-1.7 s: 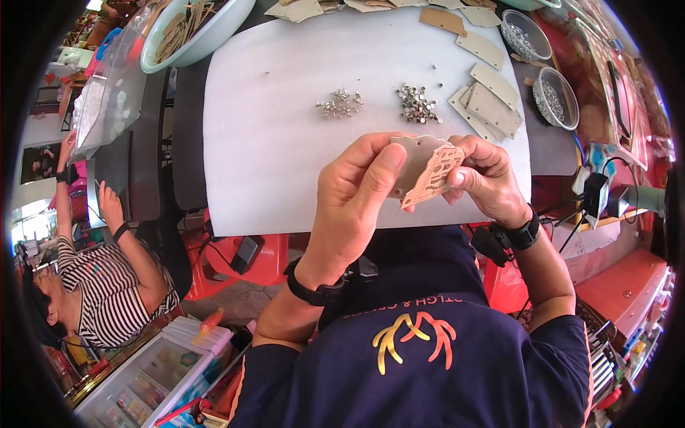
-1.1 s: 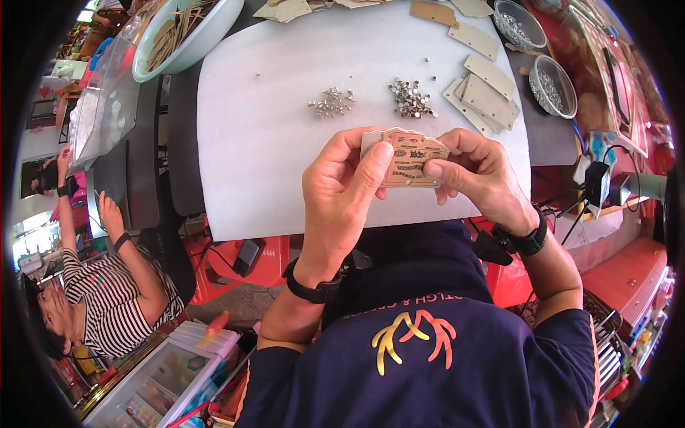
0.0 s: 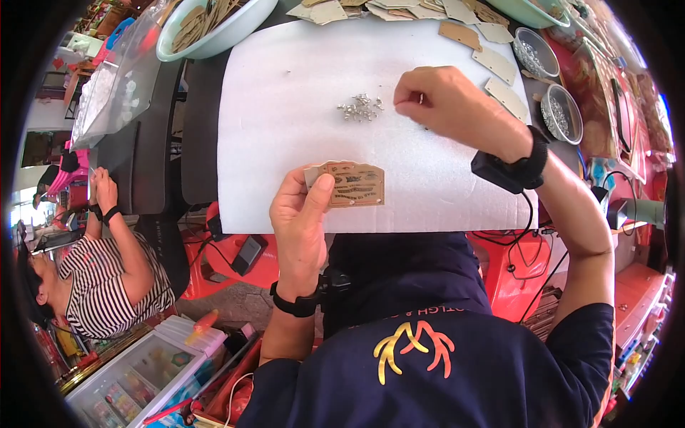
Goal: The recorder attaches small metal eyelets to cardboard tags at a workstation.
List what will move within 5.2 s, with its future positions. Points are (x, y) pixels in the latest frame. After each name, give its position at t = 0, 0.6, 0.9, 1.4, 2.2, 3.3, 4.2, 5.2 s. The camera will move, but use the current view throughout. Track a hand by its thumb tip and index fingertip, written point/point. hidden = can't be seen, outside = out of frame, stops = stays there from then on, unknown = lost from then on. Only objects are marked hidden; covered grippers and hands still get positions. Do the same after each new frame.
printed brown cardboard tag with backing: (349, 184) (358, 184) (364, 177) (385, 180) (422, 186) (422, 186) (418, 175) (383, 185)
left hand: (323, 179)/(326, 168) (336, 177)/(337, 166) (345, 169)/(347, 159) unknown
right hand: (405, 105)/(406, 101) (385, 109)/(389, 109) (411, 116)/(412, 115) (407, 118)/(414, 118) (418, 156)/(418, 159) (425, 161)/(421, 165) (433, 154)/(430, 154) (435, 127)/(438, 124)

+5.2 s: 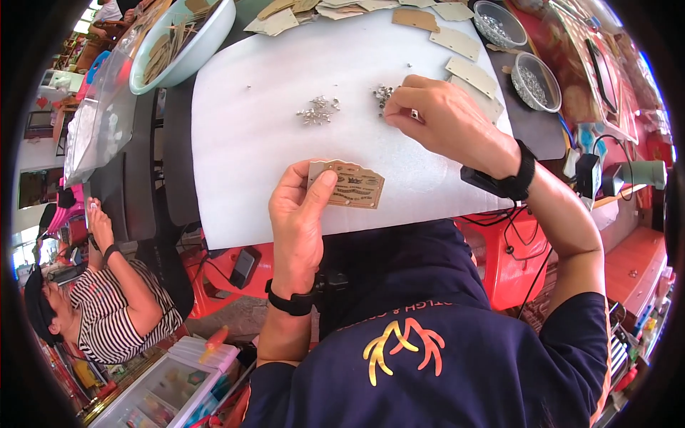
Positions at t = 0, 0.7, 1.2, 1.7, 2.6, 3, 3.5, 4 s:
printed brown cardboard tag with backing: (348, 184) (347, 180) (350, 168) (366, 161) (365, 168) (368, 172) (376, 173) (342, 174)
small silver rivet cap: (386, 116) (374, 145) (370, 144) (370, 143) (373, 152) (379, 160) (362, 153) (322, 150)
left hand: (328, 174)/(327, 162) (329, 168)/(329, 157) (340, 159)/(334, 148) (365, 151)/(360, 141) (368, 161)/(362, 150) (373, 171)/(363, 155) (355, 163)/(346, 148) (333, 165)/(332, 144)
right hand: (395, 118)/(398, 113) (382, 139)/(393, 136) (380, 145)/(386, 139) (385, 152)/(387, 140) (385, 161)/(382, 142) (388, 165)/(391, 150) (381, 155)/(379, 151) (382, 168)/(381, 174)

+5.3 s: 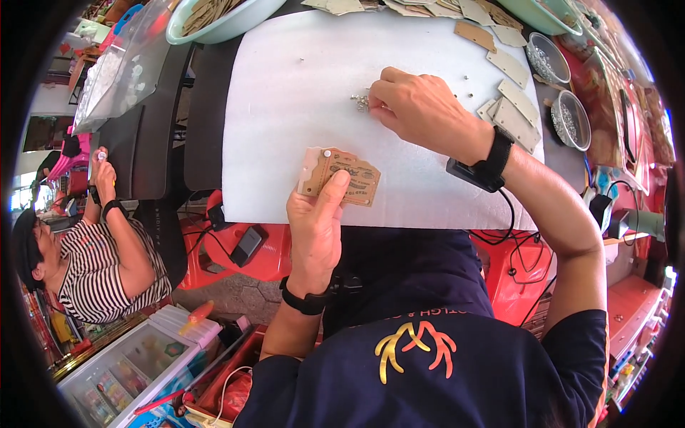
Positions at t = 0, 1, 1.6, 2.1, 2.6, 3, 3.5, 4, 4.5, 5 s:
printed brown cardboard tag with backing: (340, 177) (342, 174) (350, 170) (377, 158) (396, 166) (393, 166) (399, 167) (394, 155) (387, 146) (382, 156)
small silver rivet cap: (326, 153) (329, 152) (336, 145) (369, 130) (396, 138) (393, 138) (399, 140) (395, 131) (384, 120) (382, 129)
left hand: (340, 178)/(340, 155) (343, 174)/(341, 153) (352, 168)/(353, 147) (381, 158)/(381, 132) (402, 167)/(404, 140) (400, 166)/(399, 140) (404, 168)/(404, 142) (400, 158)/(398, 130) (394, 144)/(387, 120) (392, 155)/(386, 124)
right hand: (378, 107)/(387, 104) (383, 110)/(385, 107) (422, 125)/(426, 124) (416, 124)/(416, 123) (429, 154)/(424, 163) (428, 154)/(425, 162) (432, 154)/(422, 165) (427, 159)/(421, 155) (425, 149)/(419, 143) (420, 168)/(413, 176)

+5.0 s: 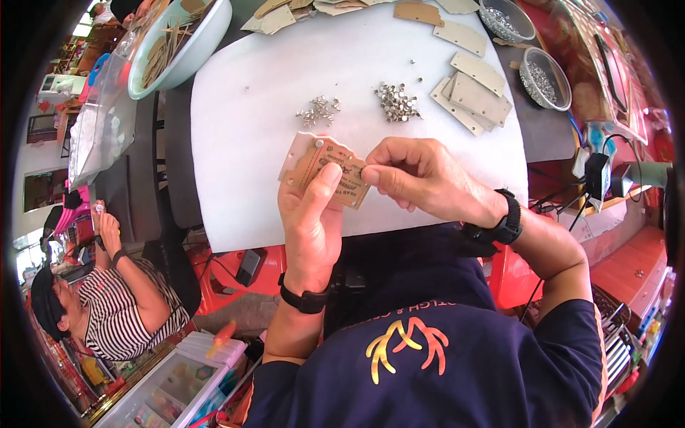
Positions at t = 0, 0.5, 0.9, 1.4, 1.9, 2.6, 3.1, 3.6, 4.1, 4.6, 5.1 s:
printed brown cardboard tag with backing: (326, 170) (330, 175) (327, 176) (330, 176) (327, 165) (326, 165) (335, 161) (340, 161) (343, 162) (354, 168) (321, 161)
small silver rivet cap: (319, 143) (318, 149) (321, 150) (324, 151) (322, 137) (321, 138) (336, 134) (342, 132) (347, 136) (354, 138) (306, 129)
small silver rivet cap: (420, 79) (420, 79) (415, 81) (411, 82) (399, 165) (401, 163) (365, 152) (362, 151) (370, 152) (379, 152) (337, 142)
left hand: (332, 169)/(324, 136) (330, 174)/(329, 152) (334, 174)/(332, 154) (336, 174)/(335, 154) (337, 160)/(336, 141) (336, 159)/(335, 140) (351, 157)/(343, 132) (355, 154)/(352, 133) (360, 161)/(359, 136) (367, 169)/(368, 142) (331, 160)/(333, 137)
right hand: (368, 173)/(367, 181) (374, 169)/(375, 173) (421, 77)/(419, 74) (419, 79)/(420, 75) (413, 160)/(423, 156) (426, 161)/(424, 158) (381, 154)/(379, 148) (379, 154)/(381, 145) (379, 155)/(376, 145) (383, 155)/(379, 159) (373, 161)/(372, 171)

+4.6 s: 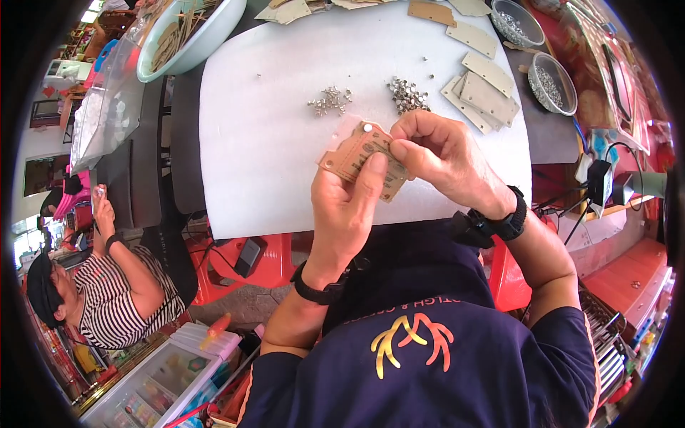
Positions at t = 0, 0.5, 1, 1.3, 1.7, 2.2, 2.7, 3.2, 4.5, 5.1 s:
printed brown cardboard tag with backing: (365, 157) (333, 149) (280, 176) (279, 176) (288, 171) (290, 169) (286, 169) (286, 166) (301, 132) (303, 132)
small silver rivet cap: (367, 127) (320, 116) (260, 154) (260, 154) (272, 149) (275, 148) (269, 147) (269, 144) (280, 108) (283, 108)
small silver rivet cap: (392, 141) (353, 128) (289, 156) (288, 157) (301, 153) (303, 152) (297, 150) (298, 146) (312, 109) (316, 108)
left hand: (379, 158)/(380, 132) (344, 148)/(345, 126) (300, 175)/(287, 152) (299, 176)/(288, 155) (309, 173)/(302, 154) (310, 171)/(303, 151) (308, 170)/(299, 152) (309, 167)/(297, 145) (323, 131)/(309, 111) (328, 130)/(315, 111)
right hand: (395, 145)/(390, 150) (385, 151)/(382, 162) (367, 111)/(370, 107) (358, 92)/(364, 91) (332, 110)/(340, 105) (326, 109)/(339, 102) (359, 125)/(368, 123) (373, 133)/(375, 132) (372, 133)/(379, 129) (372, 124)/(375, 124)

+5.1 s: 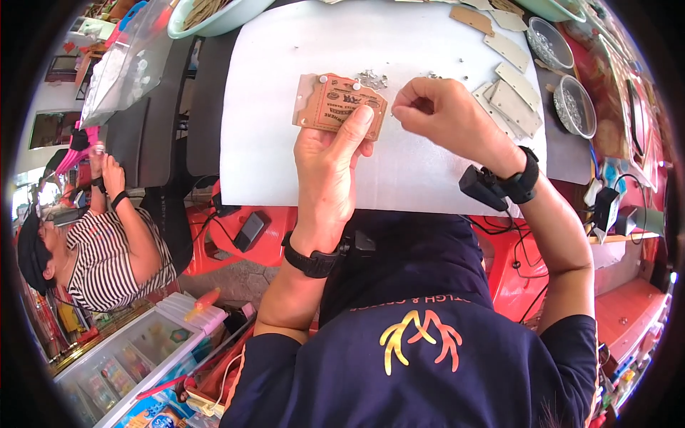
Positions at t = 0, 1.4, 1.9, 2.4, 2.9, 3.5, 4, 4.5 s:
printed brown cardboard tag with backing: (339, 106) (347, 105) (351, 112) (365, 133) (348, 129) (351, 128) (360, 120) (364, 114)
small silver rivet cap: (323, 79) (332, 79) (339, 87) (356, 111) (337, 109) (341, 108) (350, 97) (356, 90)
small silver rivet cap: (356, 86) (367, 86) (370, 96) (384, 125) (366, 121) (370, 120) (380, 111) (386, 105)
left hand: (365, 108)/(353, 88) (378, 112)/(355, 78) (376, 119)/(362, 93) (390, 152)/(376, 116) (373, 145)/(357, 112) (376, 143)/(361, 111) (386, 136)/(376, 109) (392, 133)/(382, 108)
right hand: (405, 113)/(407, 113) (401, 101)/(390, 129) (402, 113)/(400, 127) (415, 142)/(415, 141) (476, 92)/(476, 90) (467, 95)/(473, 96) (480, 134)/(488, 134) (480, 133)/(484, 132)

